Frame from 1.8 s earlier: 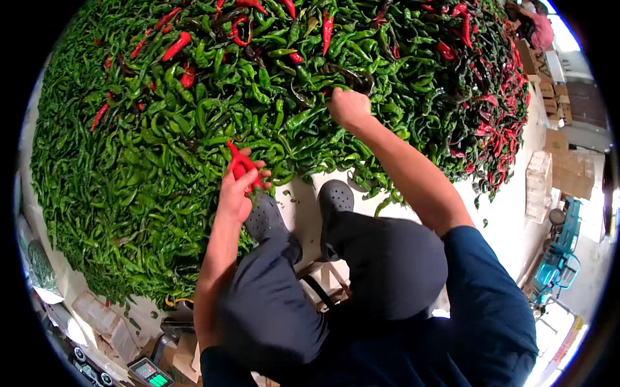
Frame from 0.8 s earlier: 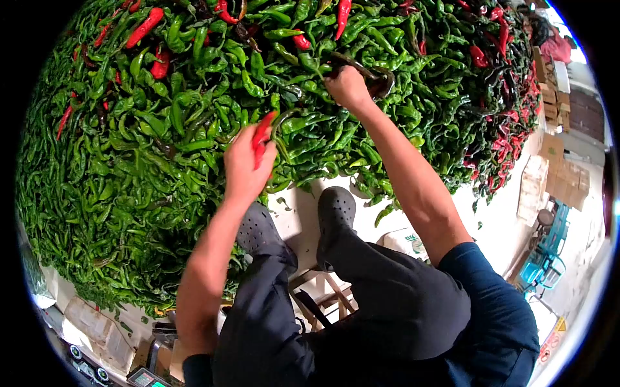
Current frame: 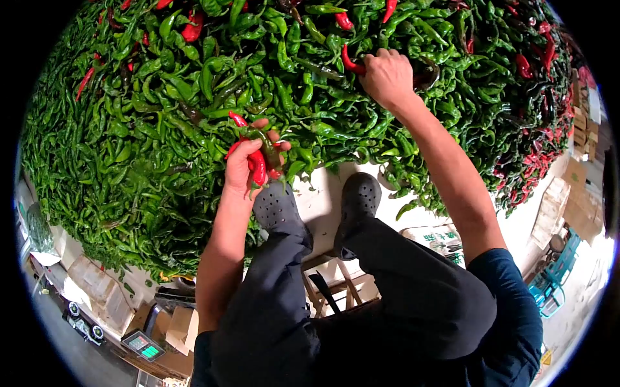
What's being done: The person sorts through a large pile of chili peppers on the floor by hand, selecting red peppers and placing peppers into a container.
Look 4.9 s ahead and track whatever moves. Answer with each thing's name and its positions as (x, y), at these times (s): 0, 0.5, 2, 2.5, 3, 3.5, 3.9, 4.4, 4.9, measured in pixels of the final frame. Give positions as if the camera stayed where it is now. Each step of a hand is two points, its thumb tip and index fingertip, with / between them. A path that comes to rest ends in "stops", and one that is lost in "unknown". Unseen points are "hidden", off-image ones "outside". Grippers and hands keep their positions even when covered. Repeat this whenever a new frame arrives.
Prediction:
bunch of red chili peppers: (252, 155) (267, 161) (266, 155) (287, 144) (288, 154) (287, 159) (283, 167) (288, 170) (286, 179)
curved red chili pepper: (350, 63) (372, 85) (406, 99) (328, 130) (315, 124) (294, 141) (286, 148) (295, 154) (291, 169)
long dark brownish-green chili pepper: hidden hidden hidden hidden hidden (306, 160) (301, 166) (307, 170) (305, 183)
curled dark red chili pepper: (428, 76) (428, 76) (428, 76) (428, 76) (428, 76) (428, 76) (421, 78) (380, 123) (410, 157)
left hand: (257, 139)/(265, 122) (277, 153)/(283, 127) (281, 149)/(284, 134) (309, 134)/(303, 119) (319, 158)/(302, 119) (294, 168)/(300, 130) (281, 173)/(292, 136) (288, 177)/(298, 142) (277, 188)/(302, 146)
right hand: (366, 74)/(372, 63) (360, 105)/(368, 92) (386, 94)/(379, 92) (320, 106)/(304, 121) (308, 123)/(298, 128) (336, 119)/(352, 99) (418, 86)/(433, 76) (369, 93)/(379, 88) (403, 138)/(400, 126)

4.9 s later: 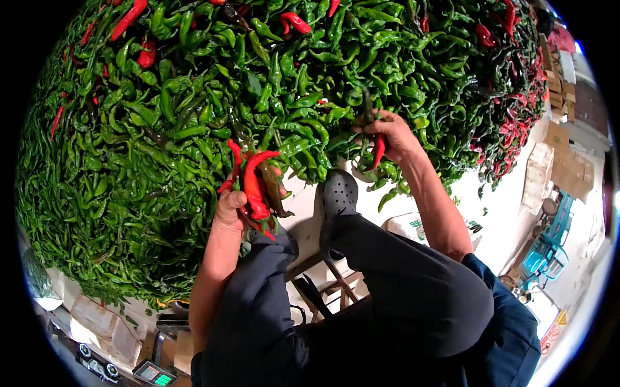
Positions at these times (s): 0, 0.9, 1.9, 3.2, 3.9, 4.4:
bunch of red chili peppers: (251, 188) (244, 184) (228, 183) (224, 170) (124, 227) (167, 309)
curved red chili pepper: (252, 177) (243, 171) (227, 170) (215, 150) (104, 206) hidden
long dark brownish-green chili pepper: (272, 190) (262, 183) (247, 181) (244, 145) (93, 171) (126, 291)
left hand: (242, 198)/(264, 153) (233, 189)/(253, 157) (216, 188)/(238, 157) (216, 175)/(226, 142) (106, 243)/(117, 191) (148, 311)/(149, 300)
right hand: (367, 128)/(363, 116) (364, 207)/(347, 195) (317, 128)/(313, 120) (251, 180)/(225, 145) (111, 225)/(111, 166) (145, 309)/(145, 287)

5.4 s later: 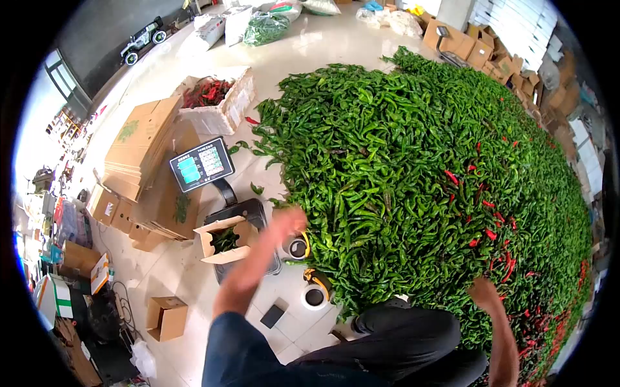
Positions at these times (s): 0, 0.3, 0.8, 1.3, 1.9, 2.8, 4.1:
small bunch of red and dark chili peppers: hidden hidden hidden hidden (440, 298) (458, 289) (430, 282)
left hand: (295, 210)/(300, 211) (361, 308)/(360, 313) (437, 289)/(433, 286) (464, 295)/(460, 297) (442, 296)/(442, 294) (459, 287)/(455, 286) (432, 284)/(433, 284)
right hand: (468, 290)/(475, 281) (469, 365)/(473, 361) (450, 357)/(452, 353) (463, 300)/(468, 297) (455, 309)/(452, 306) (464, 303)/(461, 307) (460, 305)/(459, 304)

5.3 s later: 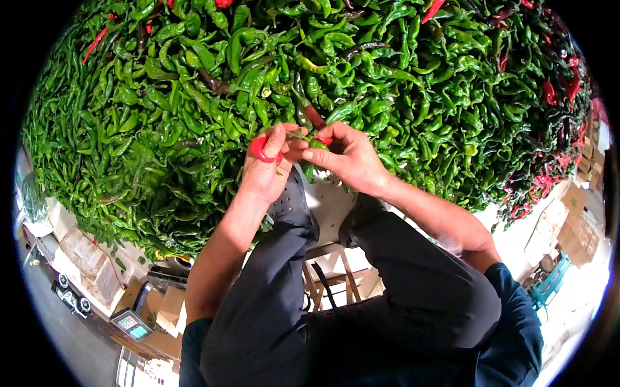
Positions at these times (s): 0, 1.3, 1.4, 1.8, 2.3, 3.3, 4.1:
small bunch of red and dark chili peppers: (263, 150) (242, 166) (235, 164) (207, 161) (232, 165) (233, 162) (363, 349)
reddish-brown chili pepper: (315, 119) (323, 120) (321, 119) (293, 113) (289, 105) (283, 90) hidden
left hand: (277, 124)/(293, 124) (251, 145)/(261, 150) (244, 142)/(254, 148) (212, 136)/(223, 135) (243, 145)/(253, 141) (240, 142)/(250, 139) (445, 317)/(466, 284)
right hand: (309, 154)/(316, 148) (317, 156)/(325, 147) (312, 162)/(317, 145) (291, 116)/(302, 107) (268, 103)/(272, 85) (271, 95)/(270, 83) (473, 285)/(476, 275)

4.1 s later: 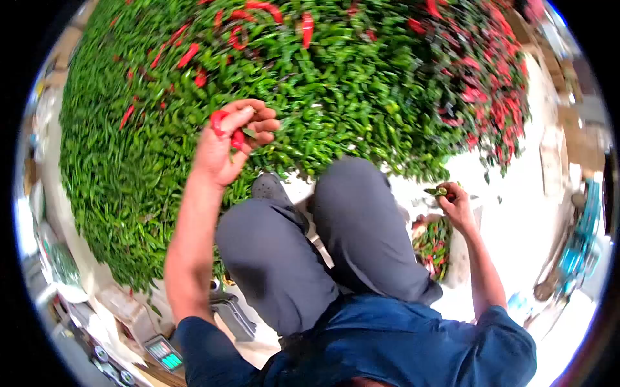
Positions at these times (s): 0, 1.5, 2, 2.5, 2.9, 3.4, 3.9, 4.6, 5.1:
small bunch of red and dark chili peppers: (229, 131) (482, 242) (231, 109) (253, 141) (251, 120) (266, 143) (260, 104) (240, 128) (271, 137)
long tapered red chili pepper: (307, 29) (307, 29) (307, 29) (303, 28) (292, 84) (316, 26) (300, 28) (286, 87) (295, 90)
olive-brown chili pepper: (271, 37) (271, 37) (271, 37) (271, 37) (271, 37) (281, 39) (290, 41) (272, 94) (277, 91)
dark green chili pepper: hidden hidden hidden (281, 36) (281, 36) (281, 36) (288, 55) (283, 84) (280, 109)
left hand: (247, 109)/(259, 103) (489, 239)/(486, 239) (236, 95)/(241, 87) (253, 126)/(261, 126) (249, 102)/(262, 99) (265, 130)/(272, 129) (261, 89)/(265, 88) (238, 113)/(239, 116) (273, 121)/(278, 117)
right hand: (441, 197)/(439, 189) (460, 234)/(455, 230) (345, 87)/(350, 85) (289, 38)/(297, 39) (276, 95)/(280, 83) (294, 30)/(305, 32) (281, 36)/(286, 35) (266, 95)/(266, 90) (277, 95)/(278, 95)

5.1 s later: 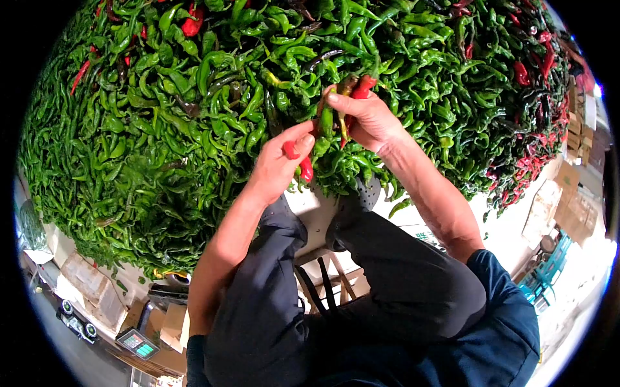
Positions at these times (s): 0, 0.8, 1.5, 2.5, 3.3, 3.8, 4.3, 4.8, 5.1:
small bunch of red and dark chili peppers: (299, 161) (302, 179) (297, 180) (260, 181) (256, 182) (223, 181) (223, 177) (240, 188) (238, 183)
long tapered red chili pepper: (359, 95) (357, 124) (445, 282) hidden hidden hidden hidden hidden hidden
olive-brown chili pepper: (344, 101) (345, 140) hidden hidden hidden hidden hidden hidden hidden
dark green chili pepper: (325, 118) (323, 161) hidden hidden hidden hidden hidden hidden hidden
curved green-brown chili pepper: hidden hidden hidden (311, 120) (271, 174) (231, 163) (228, 156) (252, 176) (243, 175)
slender dark purple chili pepper: (325, 57) (325, 57) (325, 57) (325, 57) (325, 57) (321, 86) (250, 134) (261, 169) (252, 167)
left hand: (310, 138)/(315, 125) (314, 149)/(330, 151) (303, 160)/(315, 149) (272, 161)/(272, 145) (263, 169)/(269, 146) (225, 169)/(221, 144) (226, 156)/(225, 135) (248, 178)/(246, 148) (240, 176)/(244, 143)
right hand: (331, 96)/(328, 92) (330, 124)/(314, 119) (442, 286)/(447, 281) (323, 115)/(306, 105) (296, 139)/(293, 130) (317, 100)/(323, 84) (254, 136)/(248, 143) (263, 188)/(278, 187) (327, 72)/(332, 73)

